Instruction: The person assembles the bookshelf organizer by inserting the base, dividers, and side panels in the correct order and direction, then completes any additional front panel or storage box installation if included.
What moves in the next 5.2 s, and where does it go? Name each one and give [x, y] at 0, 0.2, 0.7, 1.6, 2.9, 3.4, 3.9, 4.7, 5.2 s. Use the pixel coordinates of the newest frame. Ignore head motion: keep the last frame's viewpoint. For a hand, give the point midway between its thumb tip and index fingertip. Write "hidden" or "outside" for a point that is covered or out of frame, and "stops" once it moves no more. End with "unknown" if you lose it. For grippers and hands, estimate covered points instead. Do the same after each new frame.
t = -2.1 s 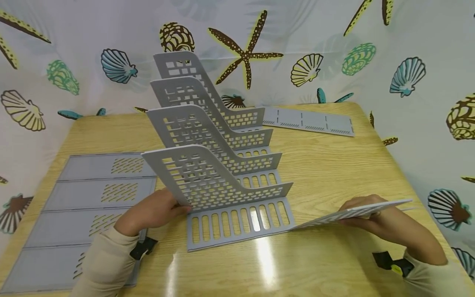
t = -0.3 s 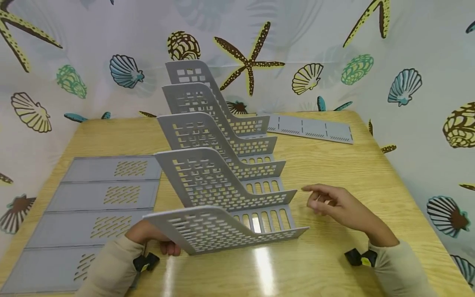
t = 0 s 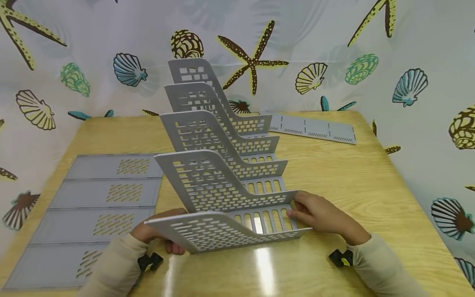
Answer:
gray slotted organizer frame with dividers: [232, 167] [232, 167] [236, 151] [286, 162] [283, 167] stops
gray perforated side panel: [220, 232] [220, 233] [231, 232] [298, 247] [302, 263] stops
large gray grooved base panel: [93, 211] [93, 211] [93, 211] [96, 209] [129, 205] [130, 205] [128, 204] stops
left hand: [194, 241] [195, 239] [179, 224] [146, 202] [180, 193] [187, 174] [189, 177] stops
right hand: [293, 211] [290, 208] [304, 179] [333, 167] [245, 120] unknown

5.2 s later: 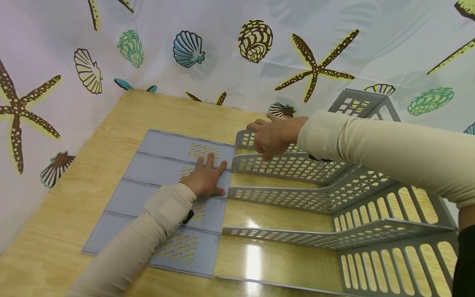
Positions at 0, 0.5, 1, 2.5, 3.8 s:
right hand: [267, 161] [267, 159] [264, 160] [279, 164] [280, 199]

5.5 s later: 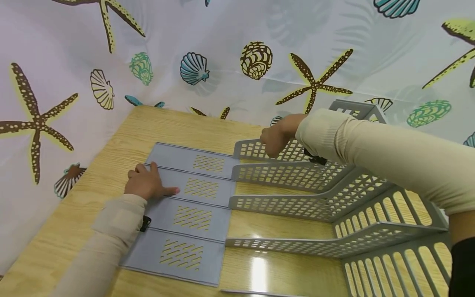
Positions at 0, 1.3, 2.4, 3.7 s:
gray slotted organizer frame with dividers: [344, 196] [345, 196] [342, 193] [340, 183]
right hand: [267, 151] [267, 153] [261, 174] [281, 241]

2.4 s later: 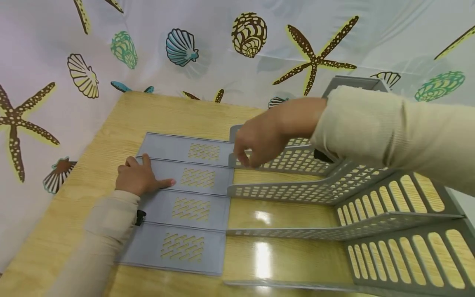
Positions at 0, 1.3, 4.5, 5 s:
gray slotted organizer frame with dividers: [343, 183] [341, 172] [339, 177] [338, 176]
right hand: [255, 165] [278, 233] [297, 293] [294, 293]

